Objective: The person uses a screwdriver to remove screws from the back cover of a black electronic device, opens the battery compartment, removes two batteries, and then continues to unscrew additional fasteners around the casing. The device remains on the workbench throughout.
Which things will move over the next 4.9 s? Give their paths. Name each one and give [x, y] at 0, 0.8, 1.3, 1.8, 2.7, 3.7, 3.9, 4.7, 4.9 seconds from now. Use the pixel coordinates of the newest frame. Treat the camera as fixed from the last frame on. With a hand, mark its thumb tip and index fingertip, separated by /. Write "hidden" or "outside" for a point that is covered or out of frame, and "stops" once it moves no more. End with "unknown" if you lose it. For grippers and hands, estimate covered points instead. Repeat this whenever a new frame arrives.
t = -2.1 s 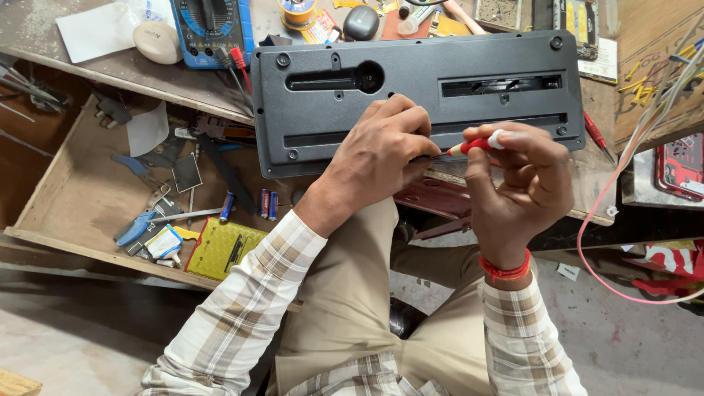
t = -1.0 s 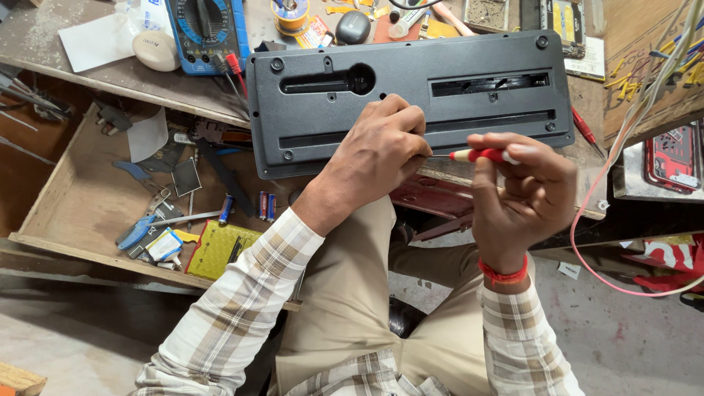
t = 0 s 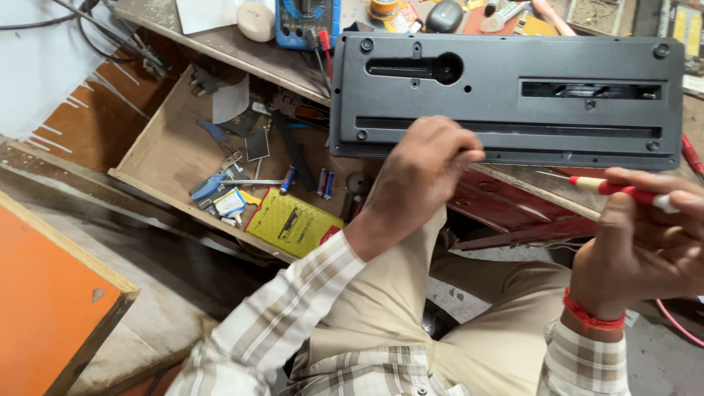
red and cream screwdriver: [605, 187] [577, 130] [574, 133] [572, 134] [570, 134] [570, 133] [571, 133] [445, 140] [447, 137]
left hand: [478, 157]/[468, 152] [240, 165]/[228, 153] [253, 173]/[254, 163] [327, 208]/[330, 203] [325, 203]/[329, 197] [333, 201]/[334, 200] [332, 197]/[333, 193] [404, 161]/[401, 136] [403, 161]/[400, 141]
right hand: [623, 187]/[659, 187] [601, 127]/[600, 125] [592, 131]/[588, 140] [595, 131]/[592, 131] [595, 126]/[597, 120] [594, 129]/[599, 129] [594, 130]/[600, 129] [450, 140]/[483, 126] [454, 135]/[487, 127]

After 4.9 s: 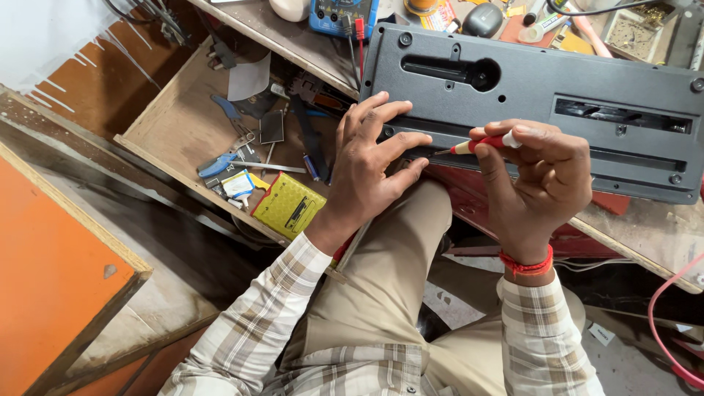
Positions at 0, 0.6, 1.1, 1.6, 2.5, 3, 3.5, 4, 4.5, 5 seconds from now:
red and cream screwdriver: [475, 145] [473, 146] [464, 147] [460, 144] [458, 134] [463, 134] [467, 133] [463, 132] [450, 147] [453, 139]
left hand: [422, 163]/[423, 143] [425, 167]/[428, 147] [425, 167]/[426, 147] [423, 165]/[425, 144] [432, 168]/[436, 132] stops
right hand: [482, 144]/[519, 140] [478, 147]/[516, 133] [454, 153]/[489, 138] [465, 139]/[484, 134] [438, 138]/[473, 113] [450, 134]/[481, 125] [450, 133]/[481, 119] [447, 137]/[482, 119] [446, 145]/[470, 135] [448, 144]/[473, 127]

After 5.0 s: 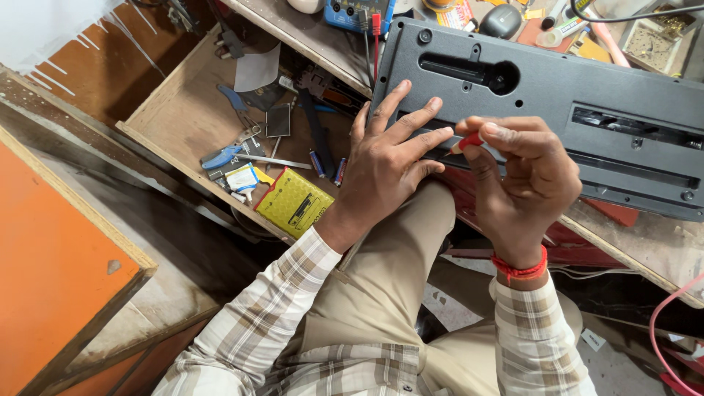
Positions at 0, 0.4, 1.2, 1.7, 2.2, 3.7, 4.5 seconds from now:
red and cream screwdriver: [468, 143] [479, 141] [482, 137] [478, 137] [479, 131] [471, 141] [476, 141]
left hand: [440, 170]/[448, 133] [440, 170]/[448, 134] [441, 170]/[448, 132] [441, 169]/[449, 133] [441, 171]/[449, 134] [442, 169]/[450, 133] [446, 168]/[435, 160]
right hand: [462, 147]/[489, 132] [470, 143]/[501, 135] [466, 133]/[498, 126] [462, 137]/[497, 127] [463, 132]/[498, 121] [454, 145]/[497, 131] [459, 144]/[508, 128]

